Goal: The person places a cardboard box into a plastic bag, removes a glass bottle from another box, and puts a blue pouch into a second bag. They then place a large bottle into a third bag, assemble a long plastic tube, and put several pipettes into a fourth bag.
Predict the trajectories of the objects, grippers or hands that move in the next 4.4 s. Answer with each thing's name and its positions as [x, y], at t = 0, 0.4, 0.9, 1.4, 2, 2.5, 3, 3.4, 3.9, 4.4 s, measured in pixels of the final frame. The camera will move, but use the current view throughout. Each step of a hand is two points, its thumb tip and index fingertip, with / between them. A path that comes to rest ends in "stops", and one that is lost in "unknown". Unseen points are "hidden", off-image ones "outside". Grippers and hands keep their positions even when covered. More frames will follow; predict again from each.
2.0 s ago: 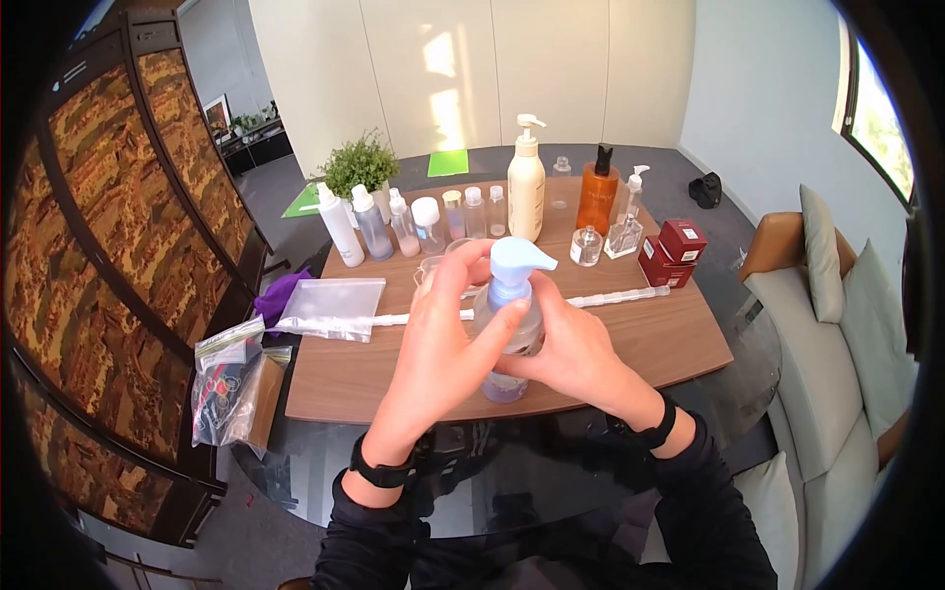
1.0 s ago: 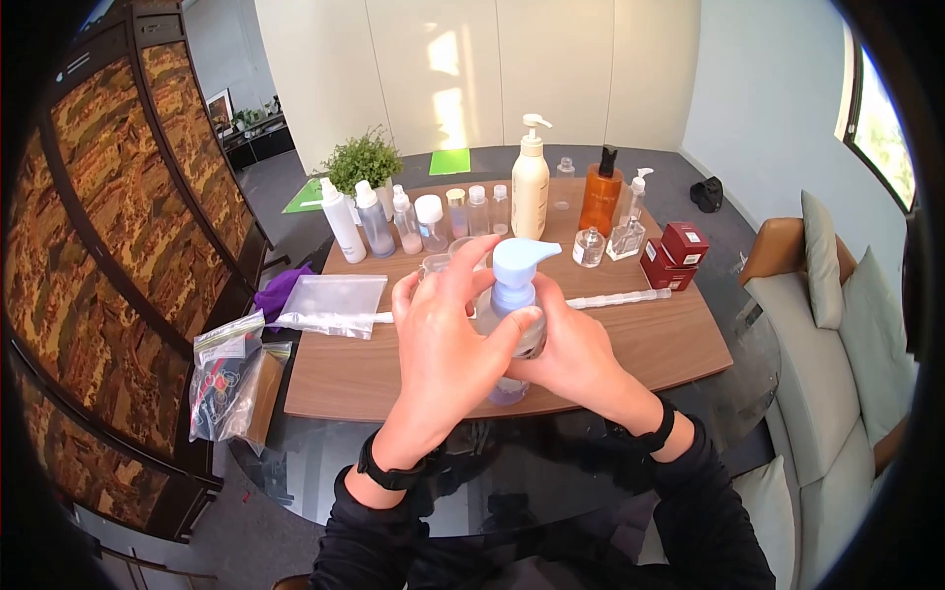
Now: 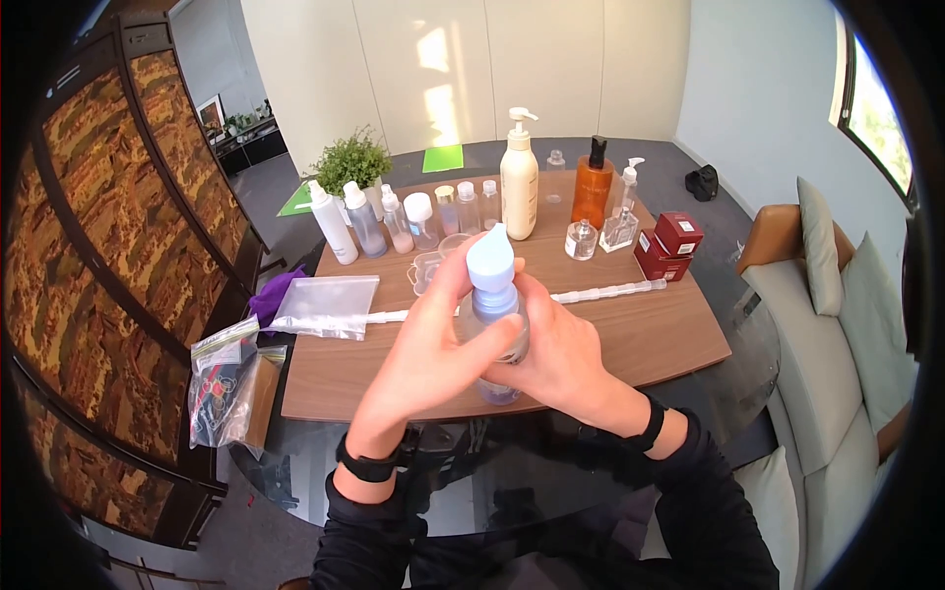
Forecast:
light blue pump head: [492, 273] [495, 270] [495, 270] [491, 267] [491, 266] [489, 268] [407, 232] [423, 238] [464, 253] [499, 258]
left hand: [522, 323]/[494, 238] [514, 312]/[472, 249] [501, 320]/[472, 251] [484, 324]/[457, 233] [493, 316]/[451, 215] [501, 313]/[458, 225] [457, 276]/[385, 211] [469, 281]/[398, 210] [495, 297]/[432, 218] [513, 303]/[470, 218]

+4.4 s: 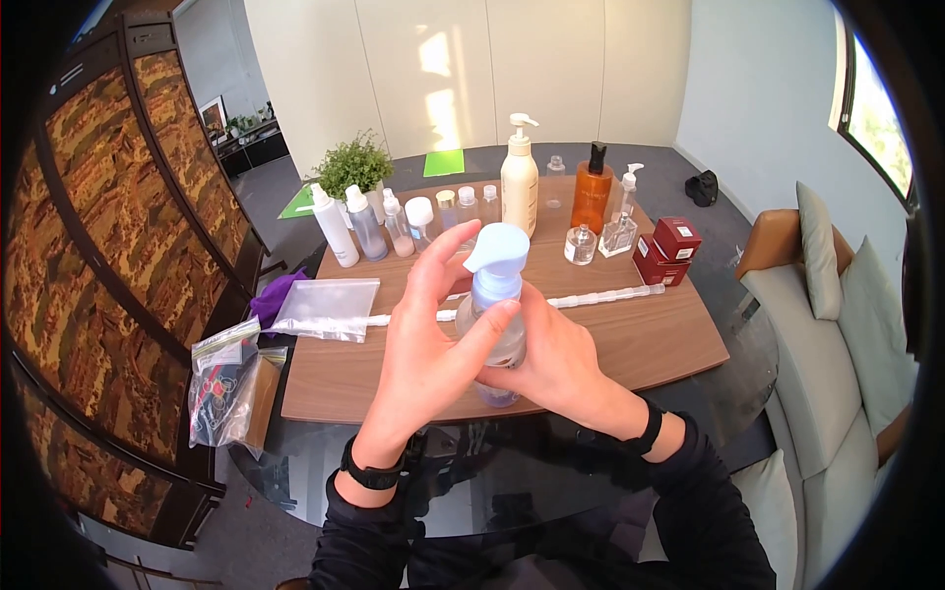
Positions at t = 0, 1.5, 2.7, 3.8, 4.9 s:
light blue pump head: [499, 261] [501, 271] [493, 287] [500, 283] [512, 272]
left hand: [512, 306]/[471, 222] [513, 324]/[471, 225] [519, 331]/[480, 228] stops
right hand: [472, 371]/[509, 283] [490, 390]/[518, 279] [488, 398]/[508, 289] [491, 397]/[515, 289] [504, 408]/[516, 295]

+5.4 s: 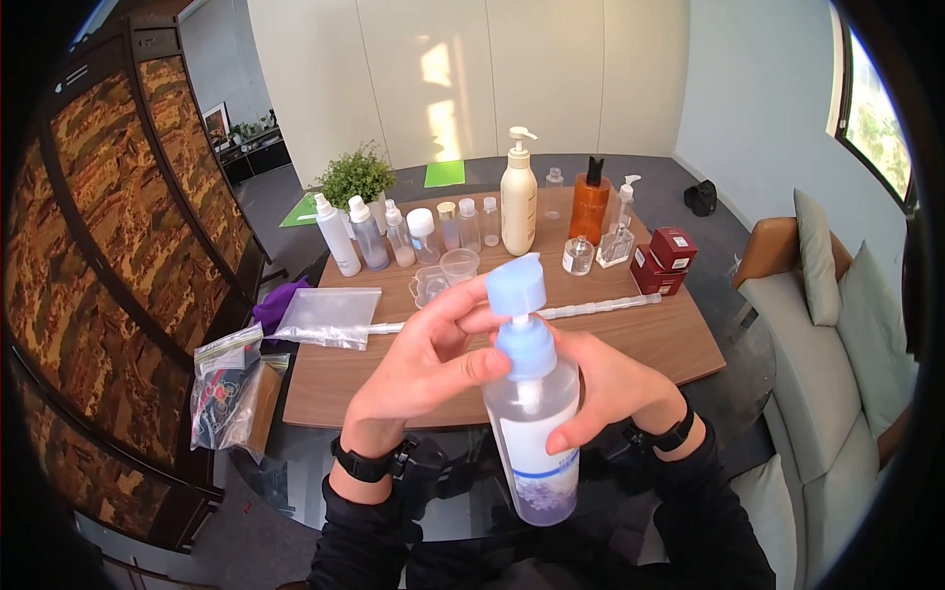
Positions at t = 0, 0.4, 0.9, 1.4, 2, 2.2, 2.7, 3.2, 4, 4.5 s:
light blue pump head: [521, 313] [510, 285] [524, 324] [529, 309] [554, 252] [551, 256] [537, 253] [521, 262] [503, 303] [469, 291]
left hand: [509, 361]/[516, 276] [527, 338]/[491, 261] [522, 386]/[527, 285] [527, 363]/[534, 272] [531, 347]/[521, 272] [542, 365]/[529, 273] [534, 359]/[519, 266] [524, 323]/[507, 264] [491, 300]/[489, 262] [442, 278]/[459, 241]
right hand: [538, 451]/[494, 341] [504, 404]/[515, 294] [541, 462]/[501, 372] [547, 451]/[501, 356] [551, 328]/[561, 271] [546, 329]/[561, 268] [522, 348]/[542, 269] [532, 379]/[526, 309] [525, 417]/[526, 312] [536, 442]/[507, 338]

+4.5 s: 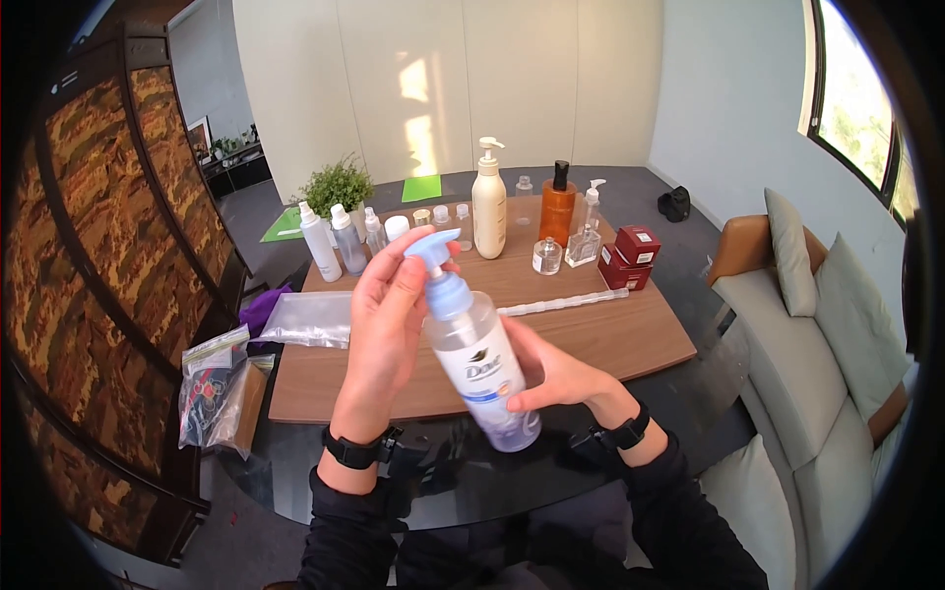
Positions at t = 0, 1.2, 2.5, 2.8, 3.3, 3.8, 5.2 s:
light blue pump head: [439, 270] [452, 216] [530, 176] [503, 178] [475, 197] [461, 215] [487, 186]
left hand: [415, 255]/[430, 229] [501, 310]/[443, 235] [518, 330]/[511, 266] [503, 297]/[497, 260] [512, 300]/[487, 248] [463, 270]/[468, 246] [527, 338]/[464, 236]
right hand: [506, 411]/[476, 321] [484, 380]/[507, 288] [566, 284]/[520, 285] [582, 297]/[515, 309] [580, 306]/[509, 334] [589, 315]/[511, 349] [561, 311]/[501, 320]

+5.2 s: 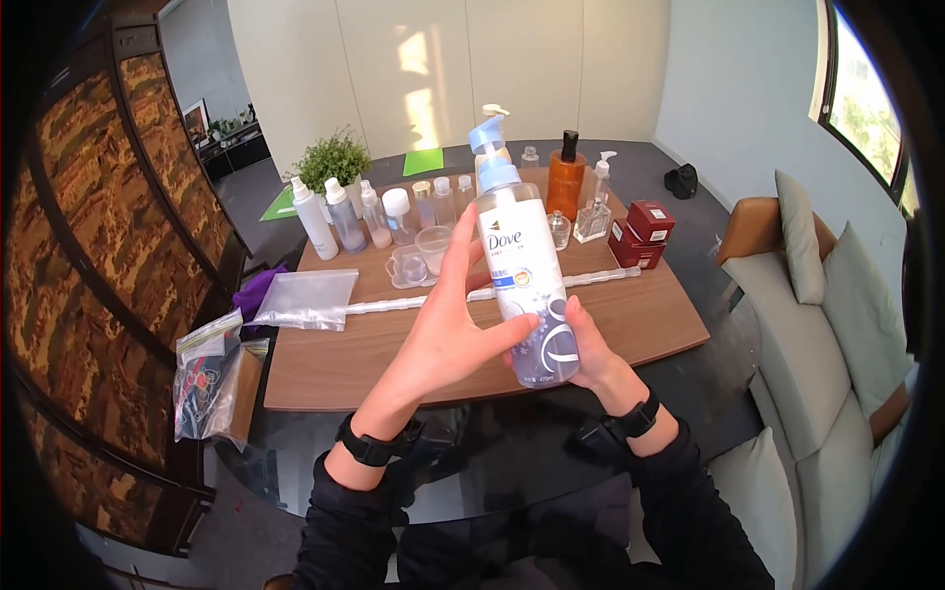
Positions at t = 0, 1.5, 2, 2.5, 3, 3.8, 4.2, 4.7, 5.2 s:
light blue pump head: [492, 153] [506, 152] [507, 152] [510, 153] [469, 162] [502, 155] [501, 156] [509, 149] [535, 144]
left hand: [537, 325]/[466, 209] [503, 285]/[479, 215] [522, 308]/[483, 215] [519, 292]/[488, 214] [536, 301]/[502, 247] [537, 304]/[488, 229] [534, 306]/[486, 231] [539, 331]/[479, 219] [561, 442]/[576, 438]
right hand: [574, 294]/[507, 302] [581, 286]/[509, 298] [587, 282]/[510, 300] [597, 272]/[514, 293] [570, 303]/[496, 321] [577, 297]/[499, 311] [577, 288]/[499, 311] [585, 284]/[510, 297] [590, 277]/[518, 291]

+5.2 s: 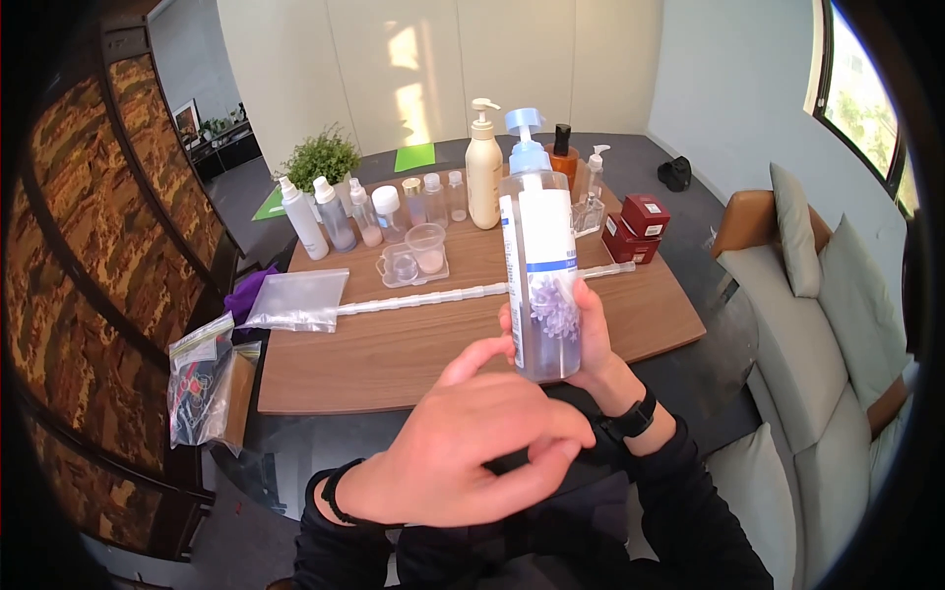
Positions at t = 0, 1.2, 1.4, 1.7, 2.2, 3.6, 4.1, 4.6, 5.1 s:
light blue pump head: [526, 139] [528, 203] [533, 191] [564, 193] stops
empty clear zip bag: [298, 299] [298, 299] [298, 299] [298, 299] [298, 299] [298, 299] [299, 299] [312, 275] [383, 401]
left hand: [556, 451]/[571, 447] [502, 300]/[462, 219] [455, 275]/[434, 221] [401, 279]/[397, 255] [425, 330]/[424, 294] [184, 351]/[157, 323] [313, 338]/[323, 314] [247, 258]/[253, 257] [248, 299]/[267, 299]
right hand: [584, 276]/[510, 291] [516, 352]/[502, 289] [521, 314]/[534, 259] [538, 300]/[558, 247] [567, 314]/[606, 241] [586, 436]/[578, 394] [592, 427]/[584, 390] [588, 428]/[582, 391] [548, 448]/[530, 386]

